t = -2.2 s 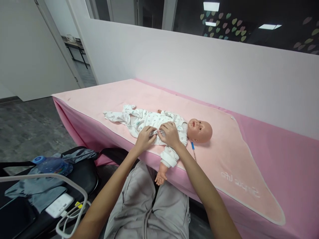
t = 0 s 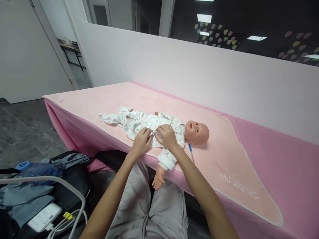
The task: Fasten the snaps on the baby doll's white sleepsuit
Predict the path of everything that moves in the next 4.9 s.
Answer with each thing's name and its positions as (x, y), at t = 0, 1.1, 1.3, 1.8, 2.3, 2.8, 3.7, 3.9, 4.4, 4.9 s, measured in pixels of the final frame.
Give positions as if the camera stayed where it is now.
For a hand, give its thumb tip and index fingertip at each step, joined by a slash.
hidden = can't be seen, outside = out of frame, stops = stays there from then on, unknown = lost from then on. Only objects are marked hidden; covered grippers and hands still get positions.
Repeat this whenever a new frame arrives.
left hand: (152, 135)/(154, 134) (150, 136)/(154, 135) (150, 136)/(154, 136) (150, 134)/(154, 135) (151, 135)/(154, 132) (151, 135)/(154, 133) (151, 134)/(153, 134) (152, 134)/(152, 134) (148, 127)/(146, 126) (165, 117)/(166, 116)
right hand: (155, 132)/(156, 132) (156, 134)/(157, 133) (157, 134)/(157, 134) (157, 133)/(157, 134) (156, 133)/(156, 133) (157, 133)/(157, 134) (156, 131)/(157, 132) (156, 131)/(156, 132) (159, 130)/(156, 128) (195, 154)/(194, 151)

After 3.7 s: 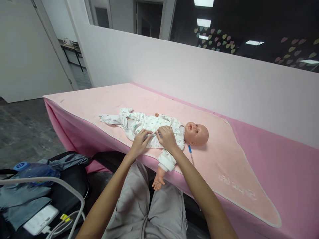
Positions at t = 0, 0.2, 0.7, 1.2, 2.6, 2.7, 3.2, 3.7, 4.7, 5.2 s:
blue-capped pen: (191, 155) (191, 155) (191, 155) (191, 155) (192, 156) (192, 157) (201, 139) (203, 114) (194, 151) (194, 153)
left hand: (152, 135)/(153, 135) (152, 135)/(153, 135) (149, 128)/(147, 127) (165, 118)/(167, 117) (155, 123)/(154, 123) (157, 121)/(156, 119) (169, 119)/(169, 120) (168, 118)/(168, 118) (163, 114)/(168, 114) (179, 127)/(178, 127)
right hand: (156, 132)/(157, 133) (157, 132)/(157, 133) (159, 131)/(156, 129) (195, 155)/(194, 152) (200, 169)/(198, 168) (202, 169)/(199, 169) (217, 123)/(221, 135) (212, 114)/(218, 122) (209, 144)/(212, 158) (199, 160)/(201, 163)

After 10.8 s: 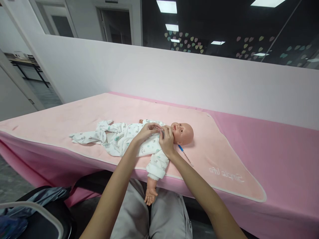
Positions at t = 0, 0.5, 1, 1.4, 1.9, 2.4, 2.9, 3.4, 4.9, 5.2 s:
left hand: (161, 131)/(161, 128) (161, 131)/(161, 128) (161, 131)/(161, 128) (160, 131)/(160, 128) (140, 121)/(143, 122) (150, 134)/(151, 135) (150, 132)/(152, 130) (150, 136)/(153, 132) (141, 137)/(143, 133) (136, 138)/(138, 138)
right hand: (163, 131)/(159, 128) (163, 130)/(159, 129) (162, 131)/(159, 130) (163, 133)/(158, 130) (164, 134)/(159, 131) (163, 134)/(158, 131) (152, 135)/(150, 129) (152, 134)/(151, 135) stops

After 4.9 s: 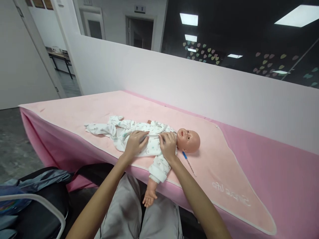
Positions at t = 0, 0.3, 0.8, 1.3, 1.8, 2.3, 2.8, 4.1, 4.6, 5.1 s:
blue-capped pen: (189, 163) (189, 163) (189, 163) (189, 163) (189, 163) (189, 163) (189, 163) (193, 164) (201, 159) hidden
left hand: (149, 137)/(150, 133) (143, 137)/(145, 138) (143, 136)/(145, 136) (145, 139)/(146, 137) (144, 139)/(145, 139) (145, 139)/(145, 139) (144, 139)/(144, 139) (170, 137)/(174, 134) (166, 126)/(168, 122) (165, 125)/(163, 123)
right hand: (161, 136)/(159, 137) (160, 136)/(159, 137) (160, 136)/(159, 138) (160, 136)/(159, 137) (160, 136)/(159, 137) (162, 137)/(160, 137) (198, 167)/(198, 163) (204, 174)/(202, 176) (216, 171)/(210, 171) (169, 126)/(170, 131)

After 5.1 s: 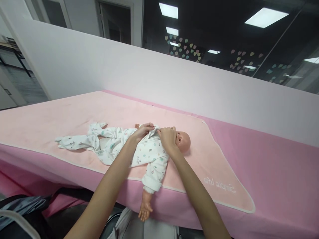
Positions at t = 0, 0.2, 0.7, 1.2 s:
left hand: (155, 129)/(152, 128) (150, 128)/(150, 127) (144, 122)/(146, 123) (148, 129)/(147, 127)
right hand: (158, 130)/(160, 135) (154, 129)/(154, 131) stops

